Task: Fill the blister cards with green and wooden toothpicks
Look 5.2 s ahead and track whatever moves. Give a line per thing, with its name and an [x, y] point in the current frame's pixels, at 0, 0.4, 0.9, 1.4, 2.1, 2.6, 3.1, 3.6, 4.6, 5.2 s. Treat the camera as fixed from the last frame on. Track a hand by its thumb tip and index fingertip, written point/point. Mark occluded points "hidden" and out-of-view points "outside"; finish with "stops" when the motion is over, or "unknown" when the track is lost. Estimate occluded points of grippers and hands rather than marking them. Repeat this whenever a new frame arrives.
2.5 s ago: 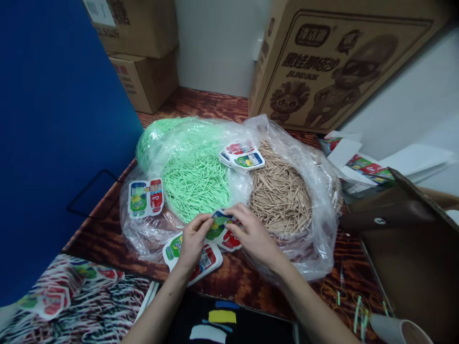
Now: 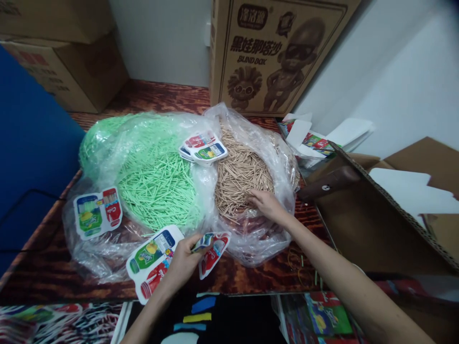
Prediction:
green and red soda-print pouch: [212, 250] [213, 251] [211, 251] [213, 251] [206, 245] [205, 243] [205, 240] [202, 244] [206, 243] [208, 245]
bunch of wooden toothpicks: hidden hidden [255, 182] [244, 219] [245, 225] [241, 225] [235, 221] [240, 215] [244, 220] [244, 227]
left hand: [211, 244]/[212, 248] [213, 245]/[213, 250] [211, 245]/[212, 247] [212, 244]/[213, 246] [208, 241]/[207, 241] [208, 236]/[207, 235] [204, 236]/[205, 235] [203, 239]/[203, 239] [208, 240]/[206, 239] [210, 243]/[209, 240]
right hand: [249, 198]/[250, 204] [248, 188]/[246, 190] [253, 181]/[253, 183] [245, 221]/[242, 223] [240, 225]/[235, 227] [236, 225]/[229, 227] [229, 222]/[223, 223] [241, 209]/[243, 215] [243, 220]/[241, 218] [236, 226]/[230, 228]

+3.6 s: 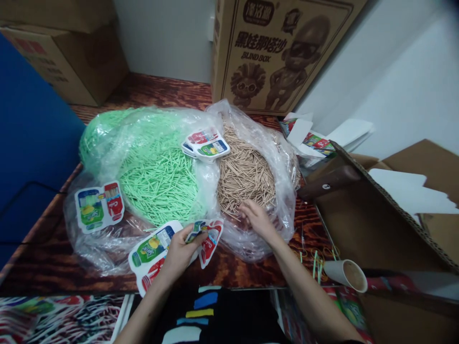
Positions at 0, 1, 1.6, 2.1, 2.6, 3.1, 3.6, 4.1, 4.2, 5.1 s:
green and red soda-print pouch: [206, 239] [209, 238] [210, 241] [209, 241] [214, 239] [208, 232] [150, 234] [102, 208] stops
bunch of wooden toothpicks: [242, 211] [247, 216] [246, 223] [239, 223] [234, 207] hidden hidden hidden hidden hidden
left hand: [206, 234]/[206, 234] [211, 235]/[209, 234] [213, 238]/[212, 235] [211, 237]/[209, 238] [213, 236]/[214, 235] [205, 230]/[206, 229] [143, 231]/[142, 227] [98, 208]/[80, 203] [96, 210]/[74, 203] [146, 213]/[146, 206]
right hand: [243, 206]/[245, 212] [245, 216]/[243, 215] [239, 222]/[233, 223] [233, 222]/[225, 223] [238, 197]/[236, 200] [219, 217]/[213, 210] [192, 201]/[188, 205] [194, 193]/[193, 193] [194, 193]/[193, 193] [182, 184]/[181, 187]

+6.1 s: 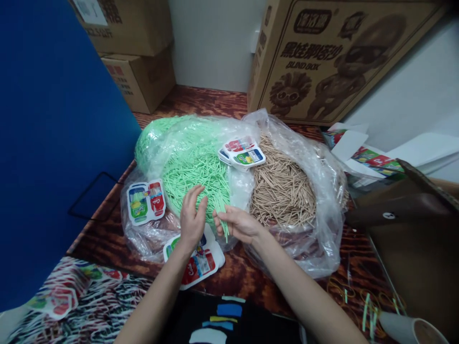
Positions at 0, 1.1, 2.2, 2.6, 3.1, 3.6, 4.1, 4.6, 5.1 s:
green and red soda-print pouch: [194, 257] [195, 255] [186, 246] [217, 270] [217, 268] [226, 252] [233, 244] [238, 252] [234, 245]
bunch of green toothpicks: [222, 221] [236, 253] [238, 249] [234, 216] [230, 223] hidden hidden hidden hidden
left hand: [206, 198]/[207, 188] [195, 238]/[191, 228] [175, 229]/[180, 228] [211, 240]/[214, 244] [215, 237]/[220, 241] [215, 229]/[220, 230] [221, 233]/[222, 229] [234, 246]/[235, 248] [237, 241]/[234, 245]
right hand: [216, 216]/[215, 216] [229, 251]/[224, 257] [231, 247]/[227, 251] [237, 203]/[236, 205] [225, 215]/[226, 218] [225, 228]/[220, 214] [237, 231]/[228, 233] [246, 239]/[252, 253] [270, 224]/[267, 231]

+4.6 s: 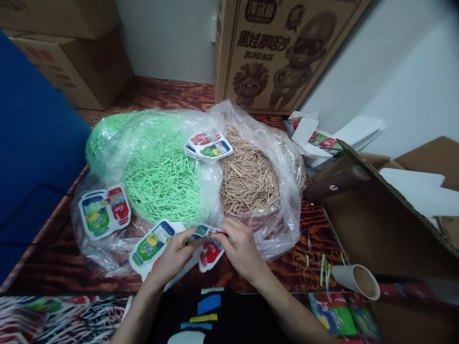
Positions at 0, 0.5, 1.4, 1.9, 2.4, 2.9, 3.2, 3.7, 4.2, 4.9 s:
green and red soda-print pouch: [207, 246] [204, 239] [202, 240] [200, 238] [203, 240] [203, 241] [203, 240] [222, 226] [223, 211] [224, 213]
bunch of wooden toothpicks: hidden hidden hidden [260, 165] [251, 208] [249, 218] [246, 221] [244, 225] [245, 217] [247, 219]
left hand: [205, 240]/[207, 242] [208, 235]/[207, 239] [206, 236]/[204, 237] [206, 235]/[204, 237] [209, 237]/[206, 237] [209, 239]/[206, 238] [209, 238]/[206, 238] [227, 226]/[225, 223] [230, 213]/[226, 211] [231, 216]/[228, 213]
right hand: [214, 231]/[222, 244] [240, 212]/[237, 219] [257, 186]/[250, 185] [260, 160]/[259, 162] [249, 208]/[248, 208] [244, 219]/[241, 220] [241, 220]/[239, 220] [236, 223]/[232, 225] [238, 217]/[235, 220] [238, 216]/[235, 219]

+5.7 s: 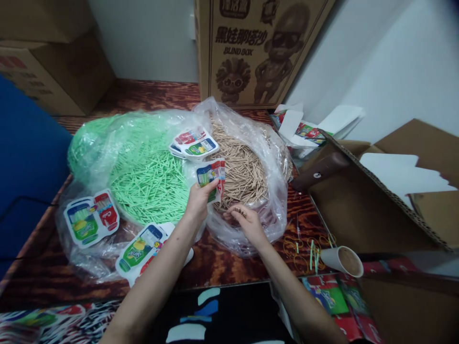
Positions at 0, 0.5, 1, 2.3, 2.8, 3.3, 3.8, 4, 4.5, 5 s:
green and red soda-print pouch: [212, 179] [196, 210] hidden [165, 238] [97, 218] [87, 218] stops
bunch of green toothpicks: hidden hidden hidden hidden hidden hidden [181, 199] [171, 201] [191, 224] [214, 233]
left hand: [223, 178]/[220, 175] [204, 211]/[202, 207] unknown
right hand: [231, 210]/[228, 213] [228, 210]/[224, 214] [226, 208]/[222, 210] [195, 223]/[187, 227] [182, 200]/[183, 198] [182, 200]/[181, 200] [168, 187]/[172, 192] [161, 200]/[167, 201] [179, 213]/[181, 215] [210, 234]/[209, 235]

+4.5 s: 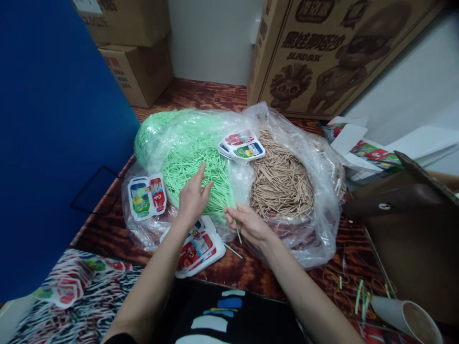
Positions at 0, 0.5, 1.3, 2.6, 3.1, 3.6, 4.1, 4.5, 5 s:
green and red soda-print pouch: [193, 247] [193, 247] [193, 247] [194, 238] [188, 228] [225, 249] [234, 251] stops
bunch of green toothpicks: [235, 224] [251, 238] [244, 239] [242, 227] [242, 227] [247, 222] [253, 209] [251, 214] [251, 217]
left hand: [213, 185]/[209, 171] [236, 255]/[240, 256] [205, 207]/[206, 199] [181, 225]/[178, 227] [173, 219]/[174, 219] [210, 229]/[213, 230] [220, 229]/[223, 232] stops
right hand: [227, 210]/[226, 213] [248, 238]/[246, 239] [239, 239]/[233, 242] [238, 228]/[231, 230] [238, 228]/[231, 230] [243, 222]/[237, 224] [246, 209]/[239, 212] [246, 214]/[238, 217] [246, 217]/[240, 220]

